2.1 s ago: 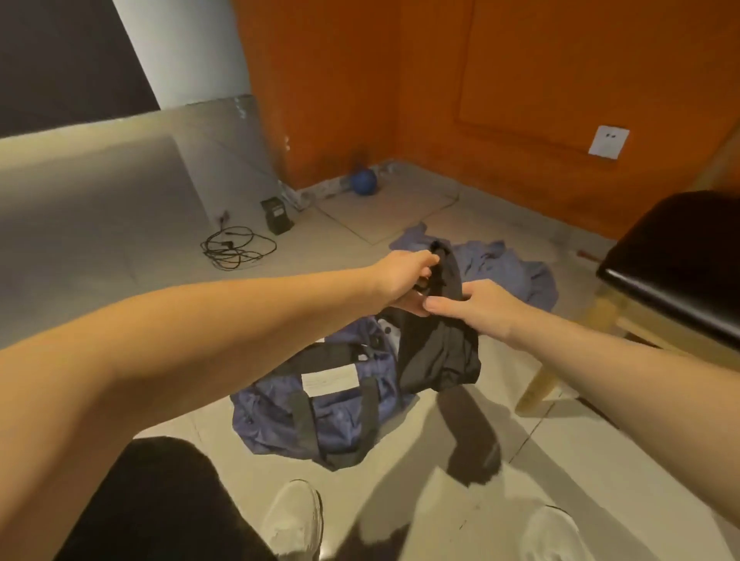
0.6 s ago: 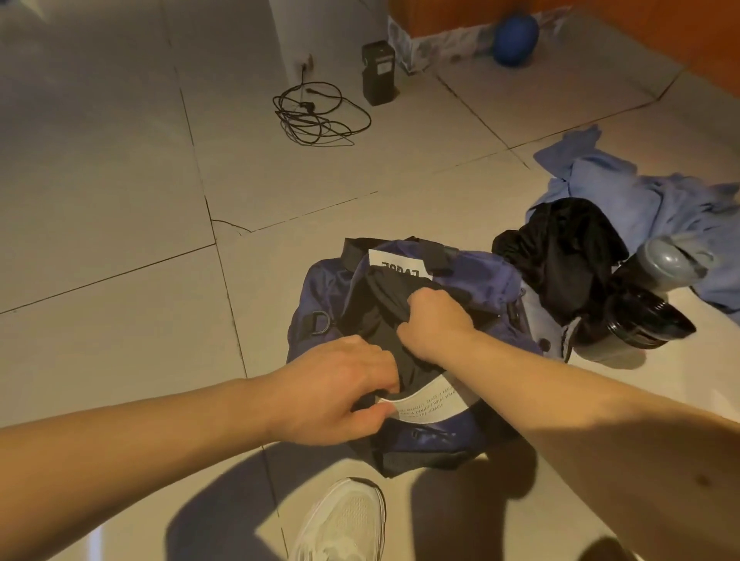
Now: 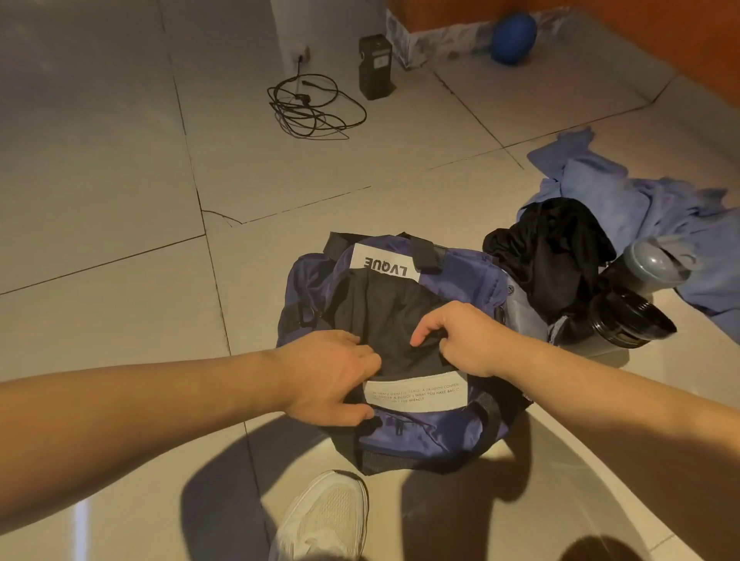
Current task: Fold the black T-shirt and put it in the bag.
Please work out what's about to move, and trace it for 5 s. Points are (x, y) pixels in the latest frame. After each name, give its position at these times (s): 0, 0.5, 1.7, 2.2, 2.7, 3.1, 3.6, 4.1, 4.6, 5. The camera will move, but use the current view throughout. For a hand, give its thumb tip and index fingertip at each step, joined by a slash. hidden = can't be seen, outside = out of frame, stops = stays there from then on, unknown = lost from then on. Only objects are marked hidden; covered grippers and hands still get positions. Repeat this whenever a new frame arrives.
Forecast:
folded black garment: (393, 322) (405, 316) (435, 303) (431, 287) hidden hidden hidden hidden hidden hidden
black T-shirt with gray shoulder stripes: (552, 254) (552, 254) (552, 254) (552, 254) (552, 254) (552, 254) (558, 233) (605, 205) outside hidden
left hand: (375, 406)/(358, 378) (358, 285)/(361, 278) (363, 258)/(373, 239) (417, 215)/(403, 220) (377, 314)/(381, 302) (446, 275)/(440, 269) (561, 275)/(545, 252) (619, 149)/(598, 152) outside unknown
right hand: (452, 343)/(411, 344) (451, 332)/(456, 331) (376, 308)/(370, 290) (379, 322)/(386, 299) (421, 362)/(413, 341) (537, 294)/(525, 281) (555, 253)/(583, 235) (670, 155)/(659, 149) outside unknown

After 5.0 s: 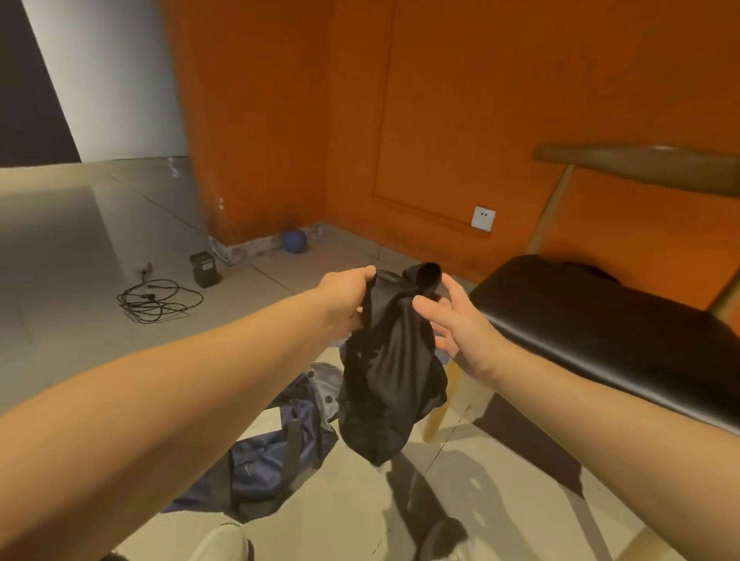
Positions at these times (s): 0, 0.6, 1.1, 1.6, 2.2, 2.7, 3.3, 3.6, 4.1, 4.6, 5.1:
black T-shirt with gray shoulder stripes: (391, 364) (485, 460) (517, 465) (535, 467) (559, 500) (574, 511) (597, 547) (590, 496) outside (553, 515) outside
left hand: (373, 272)/(380, 286) (465, 348)/(447, 370) (512, 337)/(492, 373) (536, 371)/(535, 383) (588, 459)/(566, 415) (603, 401)/(597, 396) (649, 443)/(637, 413) (630, 389)/(612, 382) (638, 534)/(609, 471) (575, 408)/(566, 427) (610, 454)/(569, 427)
right hand: (406, 305)/(429, 273) (552, 398)/(532, 389) (604, 484)/(602, 443) (590, 423)/(607, 452) (642, 456)/(619, 438) (630, 560)/(614, 535) outside/(723, 494) (598, 553)/(595, 540) (650, 463)/(639, 451) (629, 534)/(630, 530) (653, 478)/(629, 468)

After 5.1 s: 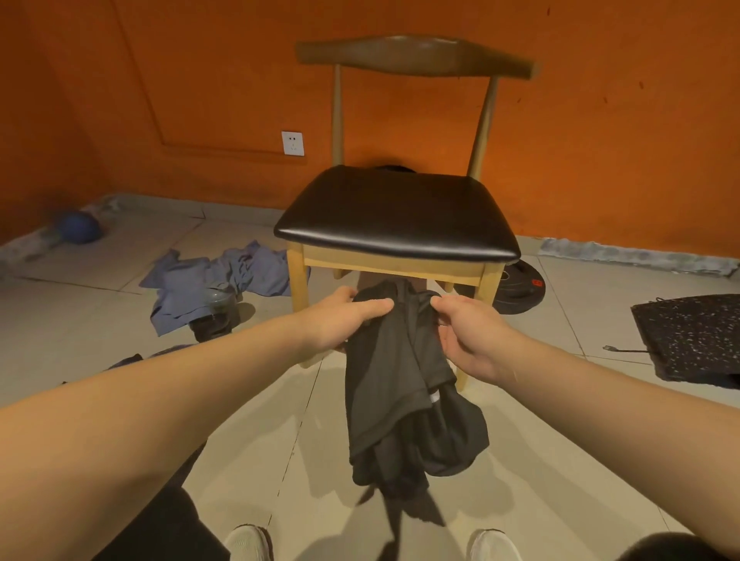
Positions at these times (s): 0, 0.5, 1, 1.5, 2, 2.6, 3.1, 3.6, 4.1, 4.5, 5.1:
black T-shirt with gray shoulder stripes: (405, 387) (415, 367) (372, 397) (378, 409) (395, 416) (406, 392) (403, 385) (403, 382) (379, 346) (361, 379) (395, 369)
left hand: (393, 299)/(372, 295) (393, 316)/(398, 312) (365, 293)/(372, 305) (370, 301)/(364, 317) (325, 321)/(319, 318) (377, 332)/(374, 341) (375, 316)/(378, 315) (413, 325)/(393, 316) (366, 284)/(358, 294) (399, 297)/(395, 297) (387, 330)/(383, 303)
right hand: (430, 304)/(418, 305) (446, 307)/(431, 306) (380, 318)/(389, 315) (420, 343)/(395, 333) (419, 345)/(392, 344) (441, 327)/(417, 308) (440, 318)/(416, 298) (438, 310)/(423, 300) (476, 332)/(471, 334) (386, 285)/(384, 299) (430, 307)/(423, 287)

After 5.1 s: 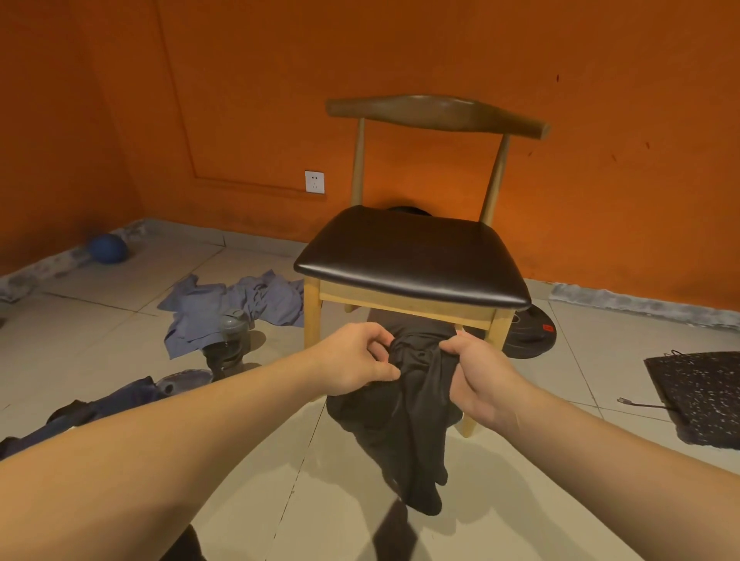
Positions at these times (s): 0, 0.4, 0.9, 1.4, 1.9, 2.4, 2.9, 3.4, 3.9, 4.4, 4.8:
black T-shirt with gray shoulder stripes: (405, 411) (409, 414) (396, 397) (377, 408) (392, 414) (406, 427) (396, 396) (397, 412) (402, 425) (377, 411) (342, 415)
left hand: (399, 370)/(396, 343) (381, 371)/(373, 382) (362, 293)/(371, 310) (343, 284)/(363, 290) (350, 330)/(331, 354) (413, 362)/(401, 362) (334, 293)/(331, 299) (367, 380)/(362, 358) (350, 321)/(347, 341) (351, 272)/(348, 278) (372, 271)/(376, 284)
right hand: (442, 350)/(436, 329) (464, 334)/(449, 331) (455, 372)/(463, 346) (425, 373)/(415, 378) (444, 345)/(436, 344) (443, 342)/(426, 339) (487, 337)/(468, 333) (475, 327)/(447, 324) (493, 336)/(478, 340) (455, 386)/(464, 364) (396, 423)/(381, 427)

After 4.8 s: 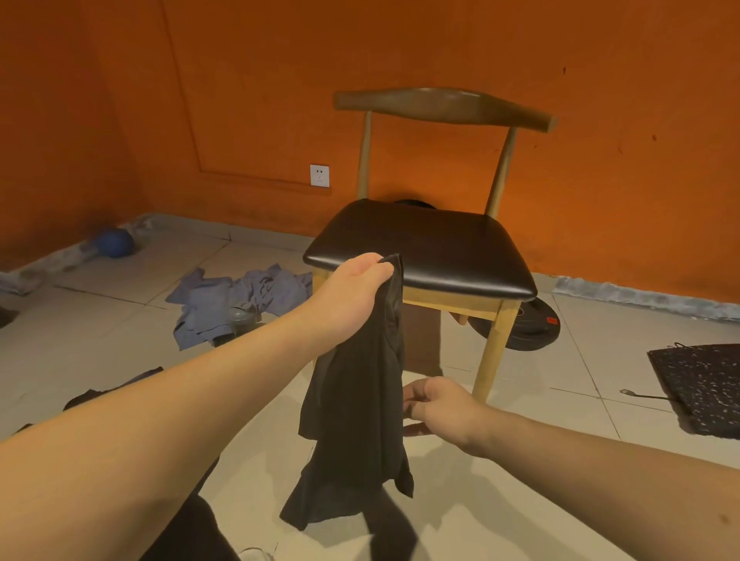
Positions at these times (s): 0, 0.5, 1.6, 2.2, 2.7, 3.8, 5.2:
black T-shirt with gray shoulder stripes: (356, 399) (370, 406) (379, 420) (371, 454) (391, 450) (397, 461) (410, 425)
left hand: (385, 260)/(387, 273) (372, 257)/(381, 276) (375, 273)/(393, 281) (395, 312)/(414, 319) (389, 352)/(380, 357) (377, 342)/(381, 341) (326, 273)/(332, 286)
right hand: (406, 409)/(392, 413) (413, 406)/(404, 400) (431, 375)/(425, 370) (397, 378)/(402, 383) (431, 323)/(435, 340) (410, 377)/(407, 353) (509, 321)/(503, 339)

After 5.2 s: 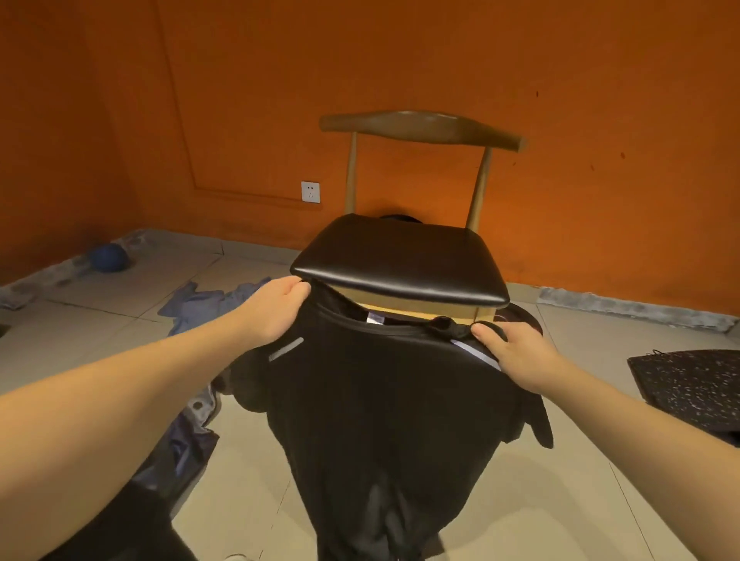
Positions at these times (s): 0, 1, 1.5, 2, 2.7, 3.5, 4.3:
black T-shirt with gray shoulder stripes: (384, 422) (384, 336) (400, 279) (405, 264) (410, 272) (395, 261) (405, 270)
left hand: (307, 282)/(314, 294) (279, 156)/(295, 160) (311, 137)/(308, 142) (345, 168)/(338, 159) (363, 216)/(361, 188) (420, 273)/(417, 260) (502, 321)/(491, 294)
right hand: (474, 324)/(470, 341) (550, 211)/(554, 211) (532, 168)/(537, 177) (489, 179)/(490, 179) (455, 214)/(463, 201) (494, 294)/(501, 283) (517, 291)/(506, 306)

